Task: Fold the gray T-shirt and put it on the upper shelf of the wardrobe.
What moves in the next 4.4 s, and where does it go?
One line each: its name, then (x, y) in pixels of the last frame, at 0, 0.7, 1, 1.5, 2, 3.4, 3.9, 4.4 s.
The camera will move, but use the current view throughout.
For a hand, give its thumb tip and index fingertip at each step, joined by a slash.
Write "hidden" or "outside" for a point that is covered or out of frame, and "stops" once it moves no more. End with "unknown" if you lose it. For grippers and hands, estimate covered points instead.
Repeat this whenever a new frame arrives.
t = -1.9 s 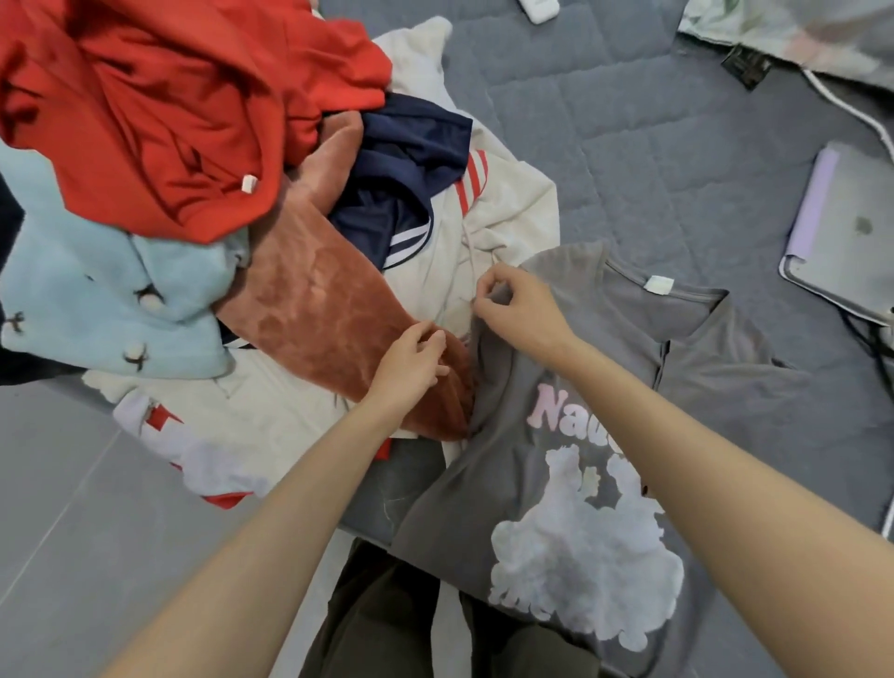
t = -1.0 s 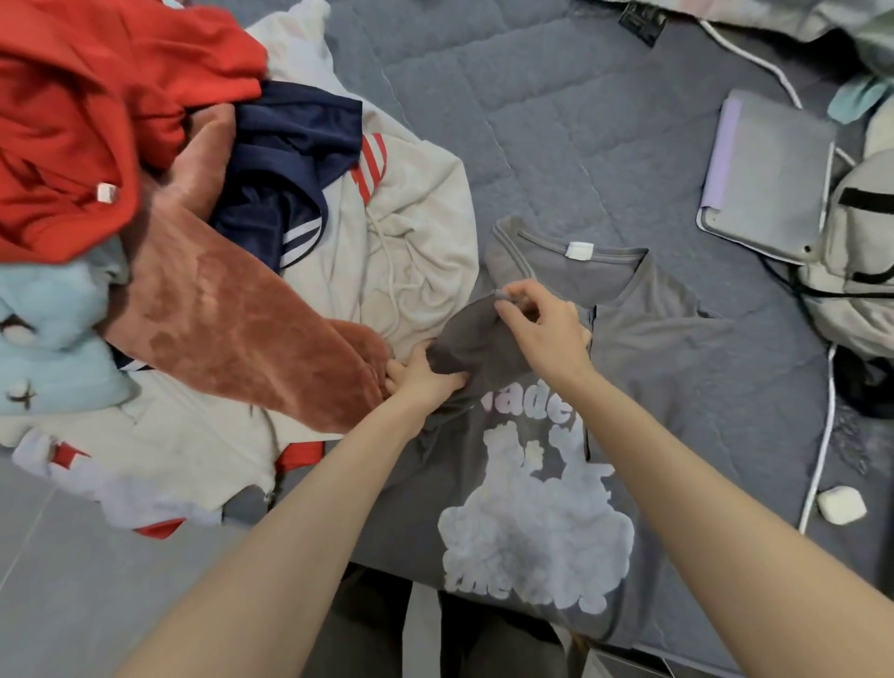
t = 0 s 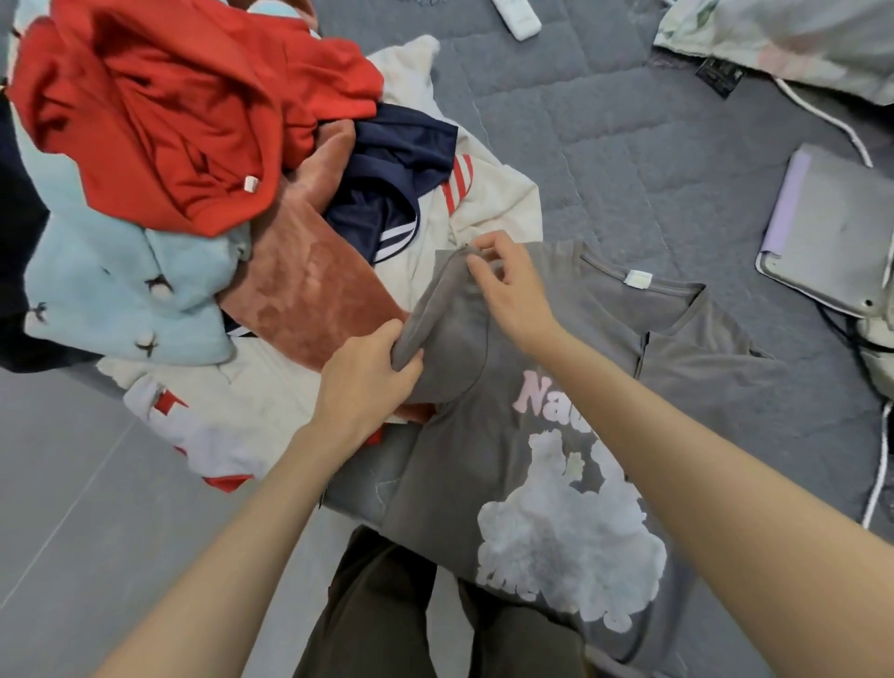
gray printed T-shirt: (576, 447) (589, 450) (588, 443) (584, 439) (579, 440) (584, 440) (590, 443) (655, 397)
left hand: (418, 347)/(403, 360) (495, 367)/(460, 340) (498, 459)/(490, 371) (459, 417)/(454, 404) (443, 408)/(445, 387) (556, 331)/(578, 228) (558, 314)/(552, 295) (642, 204)/(637, 199)
right hand: (471, 257)/(466, 255) (562, 371)/(563, 381) (557, 371)/(568, 374) (474, 284)/(491, 268) (496, 257)/(503, 249) (672, 358)/(715, 293) (694, 358)/(704, 347) (836, 296)/(832, 282)

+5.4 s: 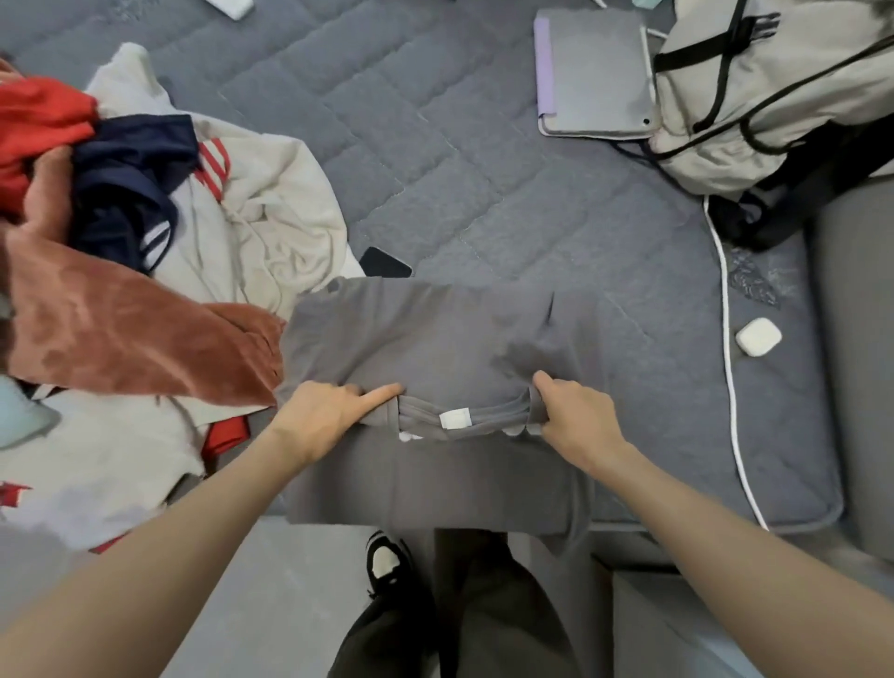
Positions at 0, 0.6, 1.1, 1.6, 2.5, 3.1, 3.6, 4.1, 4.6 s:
gray printed T-shirt: (447, 405) (433, 413) (428, 399) (424, 387) (444, 395) (444, 389) (458, 356) (476, 309) (467, 371)
left hand: (348, 403)/(407, 373) (324, 324)/(317, 325) (348, 286)/(347, 311) (295, 271)/(275, 264) (477, 329)/(480, 290) (357, 314)/(365, 273) (319, 243)/(336, 223) (331, 276)/(362, 238) (339, 425)/(393, 368)
right hand: (550, 415)/(549, 395) (490, 379)/(486, 381) (400, 311)/(386, 275) (438, 287)/(425, 278) (604, 310)/(602, 327) (541, 330)/(543, 300) (583, 247)/(559, 233) (606, 271)/(585, 233) (597, 423)/(584, 375)

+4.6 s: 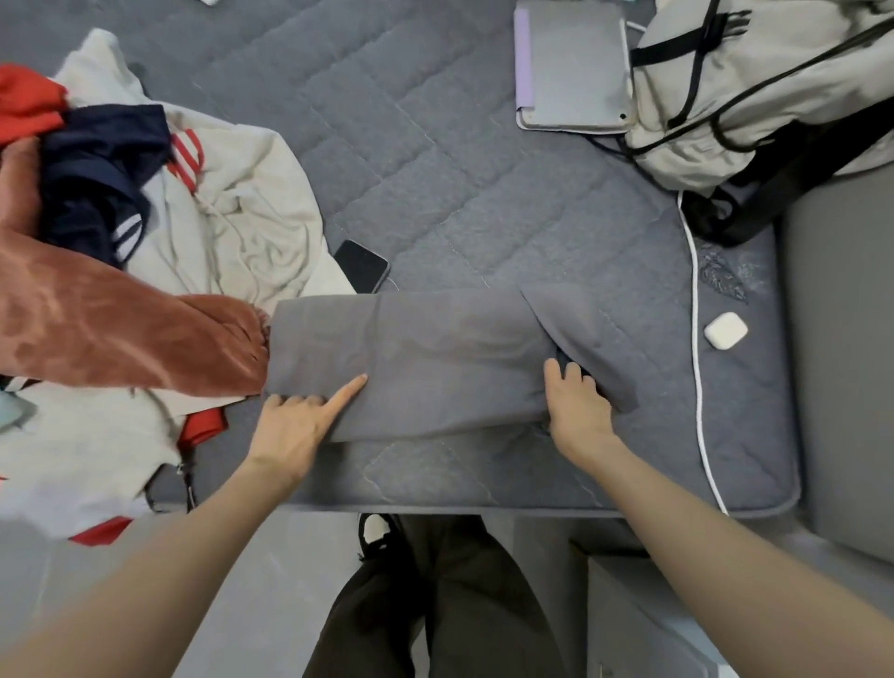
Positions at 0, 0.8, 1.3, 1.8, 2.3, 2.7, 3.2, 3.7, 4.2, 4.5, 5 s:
gray printed T-shirt: (440, 363) (445, 368) (452, 370) (450, 361) (451, 363) (457, 366) (443, 355) (450, 360) (460, 365) stops
left hand: (314, 416)/(366, 360) (497, 307)/(504, 281) (499, 297)/(496, 302) (501, 293)/(496, 291) (522, 287)/(519, 293) (520, 287)/(515, 291) (566, 361)/(574, 303) (534, 433)/(547, 335) (483, 339)/(480, 293) (456, 313)/(444, 289) (470, 314)/(455, 309)
right hand: (565, 414)/(555, 367) (559, 293)/(579, 285) (580, 287)/(582, 294) (620, 272)/(620, 298) (621, 286)/(610, 296) (612, 291)/(609, 308) (608, 328)/(616, 356) (648, 363)/(655, 408) (620, 404)/(608, 454) (514, 403)/(496, 431) (449, 387)/(445, 399)

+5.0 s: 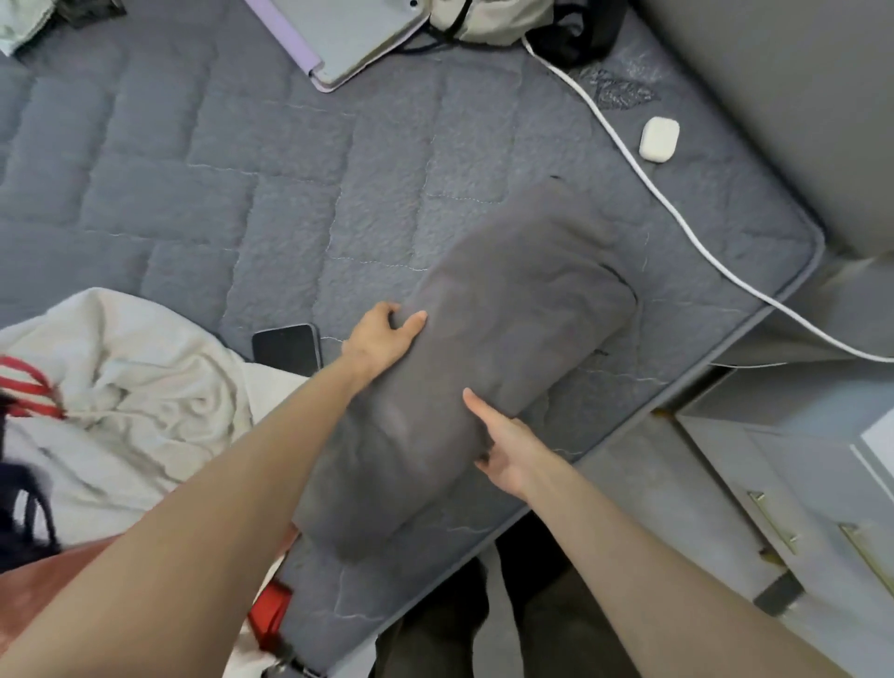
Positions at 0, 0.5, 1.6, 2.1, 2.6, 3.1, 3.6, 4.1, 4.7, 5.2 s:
gray printed T-shirt: (447, 363) (452, 332) (452, 269) (452, 268) (469, 303) (465, 268) (464, 271) (463, 273) (347, 412) hidden
left hand: (423, 311)/(406, 315) (392, 207)/(388, 235) (383, 288)/(365, 288) (405, 216)/(397, 232) (420, 266)/(421, 292) (403, 207)/(397, 215) (390, 215)/(372, 232) (391, 245)/(376, 249) (136, 445)/(71, 388) unknown
right hand: (457, 392)/(462, 402) (514, 296)/(516, 277) (520, 314)/(536, 296) (479, 244)/(499, 253) (522, 318)/(503, 323) (526, 224)/(530, 224) (529, 227)/(549, 252) (527, 244)/(540, 253) (446, 290)/(459, 253) unknown

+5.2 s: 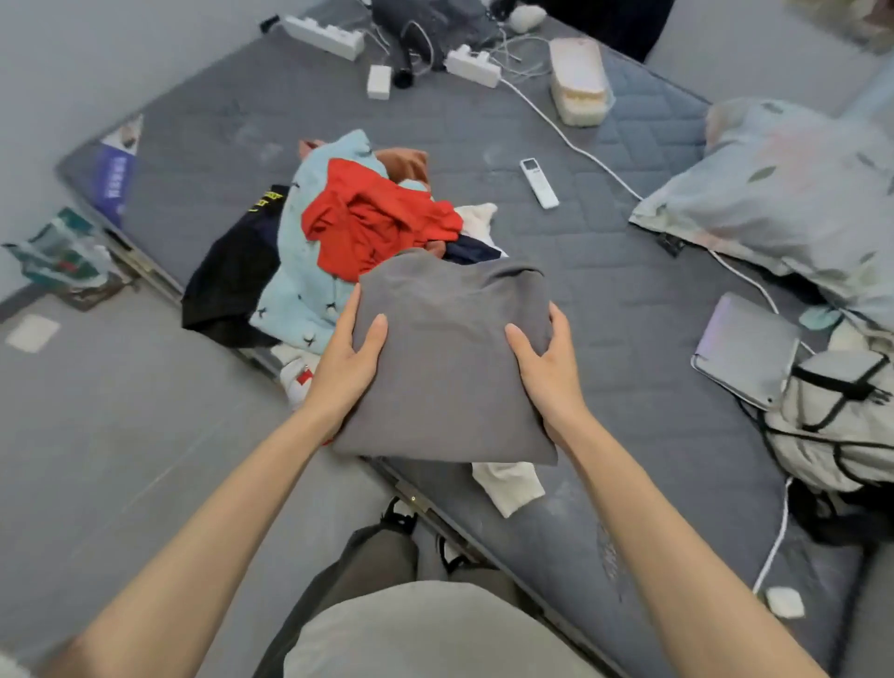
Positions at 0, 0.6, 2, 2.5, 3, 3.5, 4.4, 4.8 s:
gray printed T-shirt: (447, 363) (26, 612) hidden hidden hidden hidden hidden hidden
left hand: (383, 314)/(360, 281) outside unknown
right hand: (509, 323)/(536, 294) outside unknown

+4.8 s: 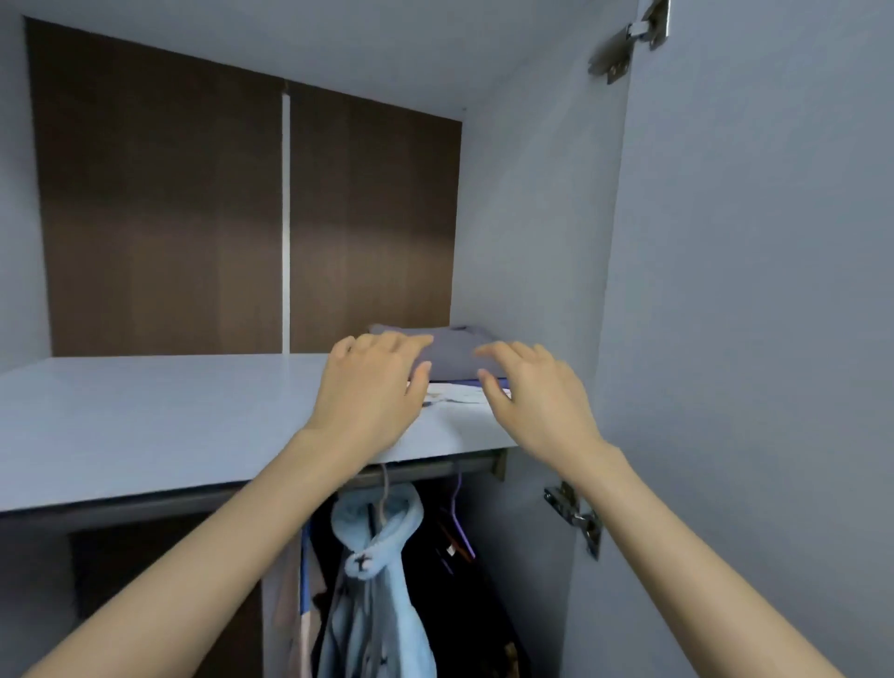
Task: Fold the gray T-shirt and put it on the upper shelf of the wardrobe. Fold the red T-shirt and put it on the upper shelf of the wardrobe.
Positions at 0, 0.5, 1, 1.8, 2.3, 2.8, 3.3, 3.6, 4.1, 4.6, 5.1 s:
left hand: (424, 358)/(428, 328) outside/(524, 630) unknown
right hand: (485, 368)/(477, 348) outside/(633, 666) unknown

